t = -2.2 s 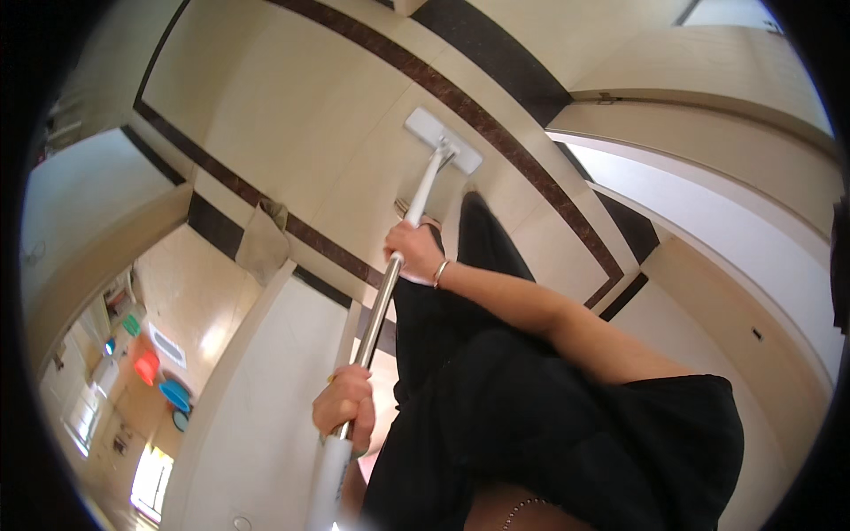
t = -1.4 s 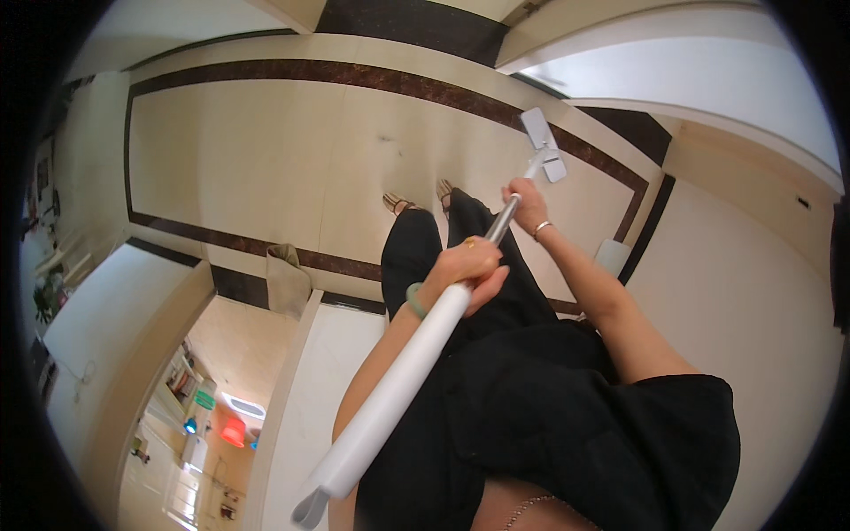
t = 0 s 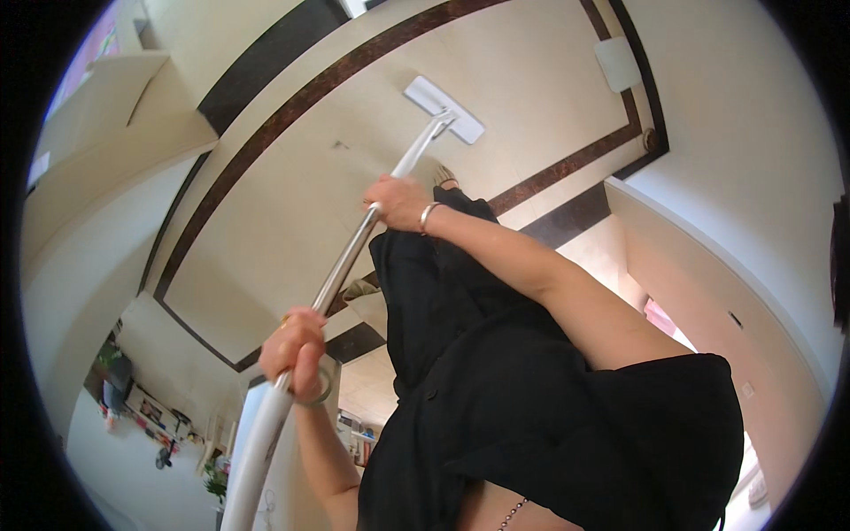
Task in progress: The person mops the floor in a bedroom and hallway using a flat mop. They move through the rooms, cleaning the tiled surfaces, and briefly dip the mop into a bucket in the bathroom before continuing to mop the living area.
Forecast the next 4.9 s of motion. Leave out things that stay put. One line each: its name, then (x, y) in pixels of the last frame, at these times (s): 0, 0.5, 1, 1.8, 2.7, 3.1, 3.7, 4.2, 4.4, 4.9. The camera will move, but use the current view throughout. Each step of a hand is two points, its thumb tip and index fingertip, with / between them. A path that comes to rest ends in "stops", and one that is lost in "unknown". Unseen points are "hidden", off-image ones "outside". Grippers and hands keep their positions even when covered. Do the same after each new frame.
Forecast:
white flat mop with metal handle: (364, 230) (511, 200) (388, 273) (379, 282) (519, 306) (440, 286) (279, 306) (268, 322) (278, 288) (268, 340)
left hand: (312, 343)/(313, 357) (507, 259)/(485, 276) (348, 357)/(326, 372) (375, 418)/(344, 423) (528, 353)/(516, 355) (419, 371)/(400, 383) (272, 422)/(252, 439) (281, 424)/(267, 439) (280, 390)/(271, 409) (268, 425)/(269, 441)
right hand: (375, 210)/(375, 210) (504, 172)/(507, 177) (390, 244)/(393, 244) (368, 246)/(368, 248) (512, 270)/(512, 278) (421, 253)/(425, 248) (270, 264)/(285, 260) (271, 278)/(284, 273) (288, 239)/(301, 236) (289, 291)/(288, 290)

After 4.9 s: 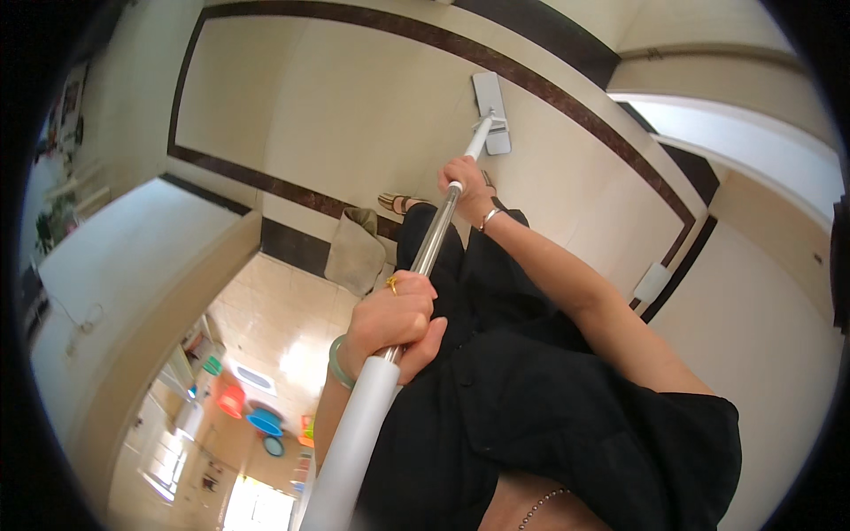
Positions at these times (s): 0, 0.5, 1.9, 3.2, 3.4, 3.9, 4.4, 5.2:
white flat mop with metal handle: (445, 212) (265, 271) (260, 334) (250, 363) (248, 374) (247, 391) (239, 402) (243, 417)
left hand: (438, 320)/(405, 340) (250, 362)/(236, 378) (237, 386)/(240, 380) (231, 394)/(234, 394) (230, 401)/(234, 405) (234, 418)/(238, 422) (229, 423)/(233, 427) (235, 438)/(238, 442)
right hand: (439, 183)/(447, 185) (291, 242)/(294, 242) (278, 306)/(283, 305) (270, 341)/(265, 338) (266, 352)/(261, 350) (261, 370)/(258, 369) (249, 385)/(247, 384) (249, 396)/(246, 395)

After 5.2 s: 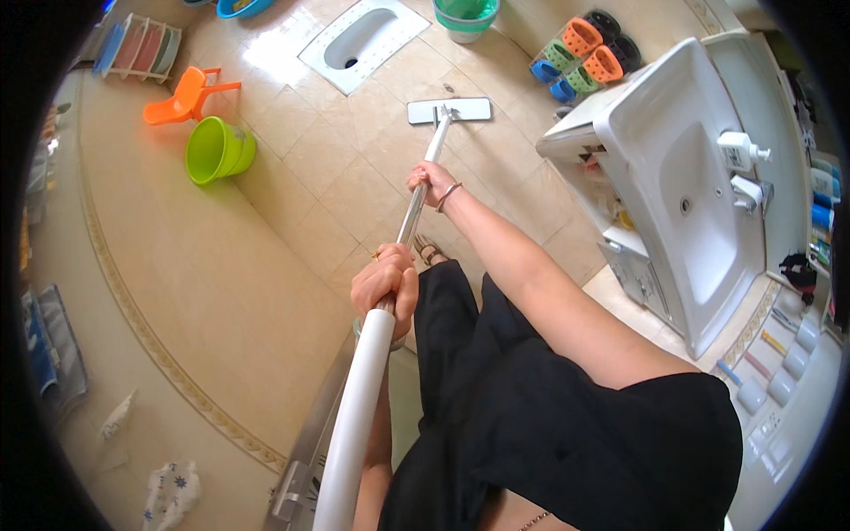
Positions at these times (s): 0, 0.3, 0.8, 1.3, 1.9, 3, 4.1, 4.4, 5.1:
white flat mop with metal handle: (413, 212) (390, 245) (400, 206) (361, 225) (278, 114) (258, 78) outside outside hidden
left hand: (414, 270)/(397, 293) (368, 314)/(347, 336) (390, 265)/(371, 286) (336, 287)/(312, 306) (200, 121)/(177, 123) (181, 73)/(166, 74) unknown
right hand: (412, 165)/(423, 168) (396, 204)/(405, 210) (401, 162)/(411, 166) (376, 185)/(384, 191) (317, 114)/(323, 123) (321, 83)/(319, 87) outside outside outside

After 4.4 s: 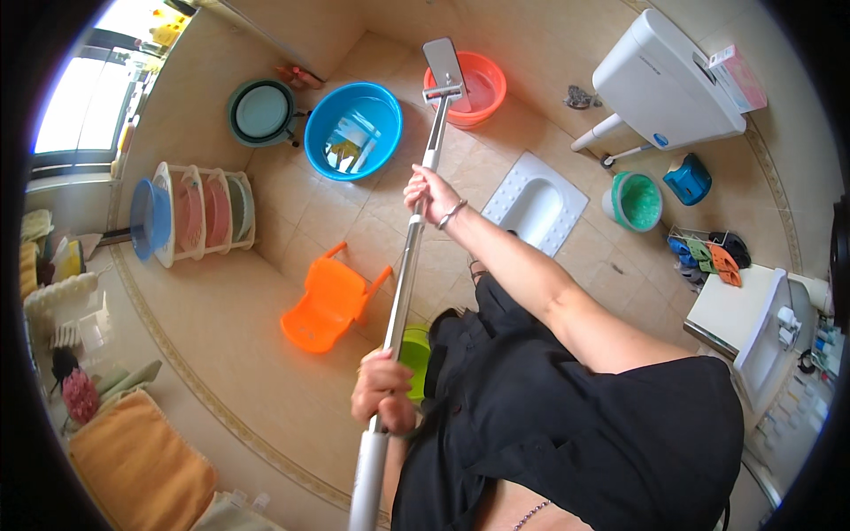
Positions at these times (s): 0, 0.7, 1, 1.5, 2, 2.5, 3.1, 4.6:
white flat mop with metal handle: (413, 239) (327, 157) (336, 116) (399, 46) (409, 30) (416, 23) (417, 37) (427, 37)
left hand: (386, 404)/(393, 395) (257, 175)/(271, 203) (292, 105)/(287, 136) outside/(382, 12) outside outside outside (423, 3)/outside
right hand: (413, 162)/(424, 177) (363, 126)/(362, 136) (377, 95)/(373, 102) (416, 57)/(416, 61) (421, 53)/(420, 57) (422, 42)/(422, 43) (430, 60)/(432, 61) (435, 59)/(434, 62)

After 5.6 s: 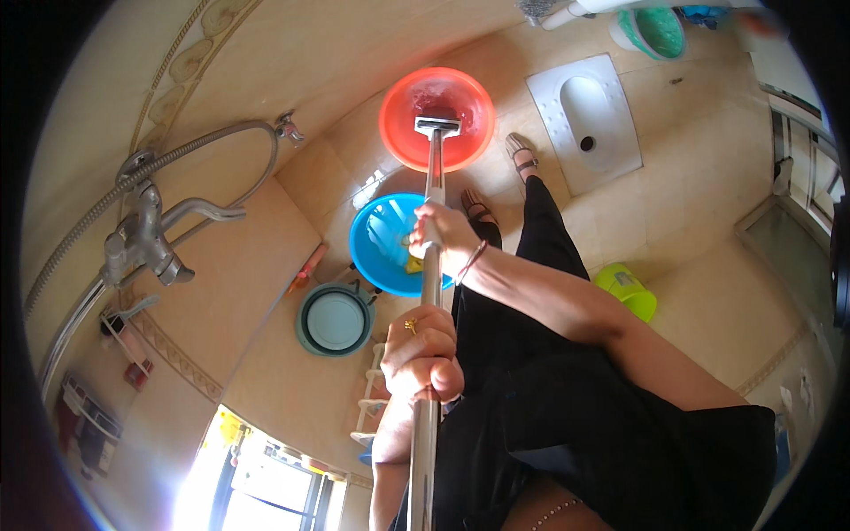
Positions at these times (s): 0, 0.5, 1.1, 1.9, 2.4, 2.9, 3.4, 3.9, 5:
white flat mop with metal handle: (432, 272) (431, 231) (440, 224) (429, 225) (445, 206) (429, 280) (405, 359) (405, 382) (377, 363)
left hand: (448, 360)/(443, 364) (458, 337)/(444, 366) (464, 349)/(454, 377) (453, 333)/(438, 365) (474, 356)/(455, 382) (446, 341)/(434, 361) outside/(416, 523) outside outside
right hand: (417, 202)/(422, 210) (419, 173)/(422, 176) (426, 163)/(426, 166) (417, 172)/(422, 177) (430, 140)/(436, 146) (414, 210)/(418, 214) (387, 242)/(391, 246) (394, 233)/(398, 236) (394, 207)/(397, 207)

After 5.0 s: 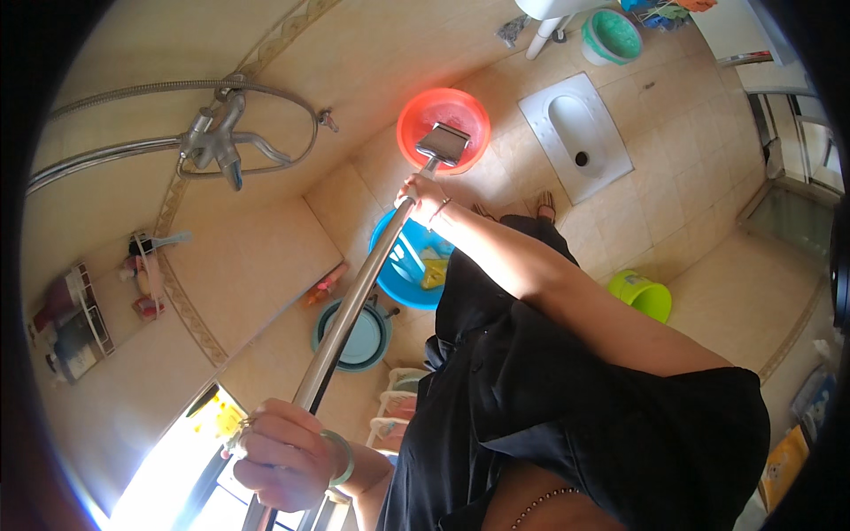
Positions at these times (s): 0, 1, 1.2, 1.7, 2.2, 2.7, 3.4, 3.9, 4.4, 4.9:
white flat mop with metal handle: (381, 248) (615, 183) (636, 169) (644, 175) (647, 161) (723, 173) (775, 185) (802, 160) (815, 142) hidden
left hand: (260, 483)/(292, 478) (666, 258)/(642, 259) (678, 212)/(662, 209) (689, 214)/(683, 217) (697, 176)/(692, 179) (770, 202)/(765, 202) (811, 199)/(810, 199) unknown
right hand: (403, 179)/(405, 179) (599, 124)/(605, 137) (621, 122)/(623, 133) (626, 139)/(622, 143) (624, 143)/(619, 146) (694, 150)/(691, 152) (748, 172)/(747, 171) (780, 154)/(779, 154) (796, 131)/(793, 129) (795, 114)/(794, 114)

